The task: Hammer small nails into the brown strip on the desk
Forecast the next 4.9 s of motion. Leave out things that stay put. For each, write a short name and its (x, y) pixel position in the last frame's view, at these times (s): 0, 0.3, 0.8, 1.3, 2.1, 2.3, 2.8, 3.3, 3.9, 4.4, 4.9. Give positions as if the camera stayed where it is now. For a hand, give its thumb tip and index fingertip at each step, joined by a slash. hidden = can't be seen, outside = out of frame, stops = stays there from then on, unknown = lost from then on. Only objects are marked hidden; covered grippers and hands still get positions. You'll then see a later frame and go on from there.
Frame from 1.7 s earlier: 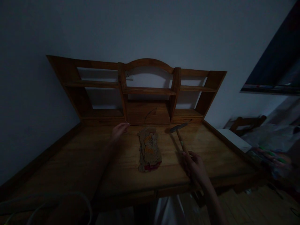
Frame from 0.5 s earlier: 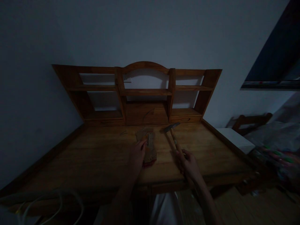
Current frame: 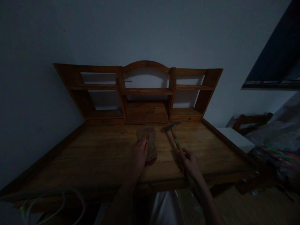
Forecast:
left hand: (147, 143)/(150, 143) (147, 144)/(150, 144) (147, 144)/(150, 144) (148, 144)/(150, 144) (147, 144)/(150, 143) (148, 144)/(150, 143) (147, 148)/(151, 141) (146, 151)/(152, 141) (146, 149)/(150, 139) (148, 147)/(150, 138) (148, 143)/(150, 142)

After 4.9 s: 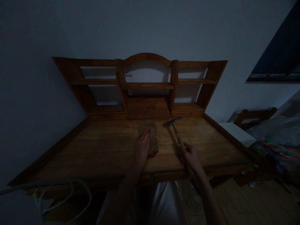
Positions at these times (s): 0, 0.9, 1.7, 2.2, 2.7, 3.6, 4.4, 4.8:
wooden-handled hammer: (180, 140) (180, 140) (180, 140) (180, 140) (180, 141) (180, 140) (173, 151) (178, 149)
left hand: (150, 137)/(152, 136) (151, 138)/(153, 136) (152, 139)/(154, 137) (153, 140)/(156, 138) (153, 140)/(156, 138) (153, 140)/(153, 135) (152, 140)/(153, 142) (153, 139)/(153, 140)
right hand: (180, 145)/(179, 149) (180, 145)/(179, 148) (180, 145)/(179, 148) (180, 145)/(179, 148) (180, 145)/(179, 148) (180, 145)/(180, 150) (178, 168)/(178, 161) (182, 165)/(181, 158)

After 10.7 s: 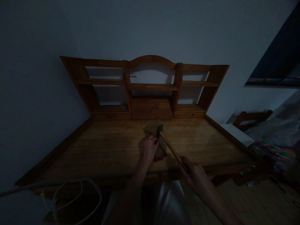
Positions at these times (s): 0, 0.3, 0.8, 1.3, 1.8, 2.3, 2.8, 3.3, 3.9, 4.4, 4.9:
wooden-handled hammer: (174, 152) (174, 153) (179, 145) (184, 142) stops
small metal nail: hidden hidden hidden hidden hidden hidden hidden hidden (132, 127) (139, 126) (156, 140)
left hand: (157, 141)/(157, 144) (157, 141)/(157, 144) (158, 140)/(158, 142) (152, 143)/(160, 137) (151, 141)/(158, 135) unknown
right hand: (180, 165)/(178, 160) (180, 166)/(177, 160) (183, 156)/(180, 154) (185, 147)/(184, 151) stops

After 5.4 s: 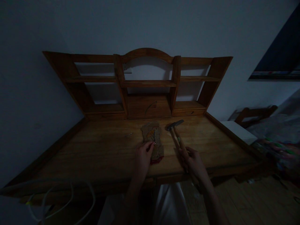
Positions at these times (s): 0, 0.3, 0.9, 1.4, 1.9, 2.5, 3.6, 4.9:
wooden-handled hammer: (181, 143) (181, 143) (182, 143) (181, 143) (176, 154) (173, 158) (174, 156) (173, 159)
right hand: (181, 149)/(180, 152) (182, 149)/(180, 152) (181, 149)/(180, 152) (182, 150)/(180, 153) (183, 172)/(180, 165) (180, 176)/(178, 167) (181, 177)/(179, 166) (179, 178)/(177, 168)

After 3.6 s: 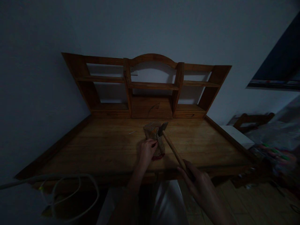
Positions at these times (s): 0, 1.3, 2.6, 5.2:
wooden-handled hammer: (175, 153) (174, 155) (174, 153) (184, 142)
right hand: (181, 170)/(180, 162) (179, 172)/(178, 163) (180, 172)/(179, 162) (186, 148)/(185, 152)

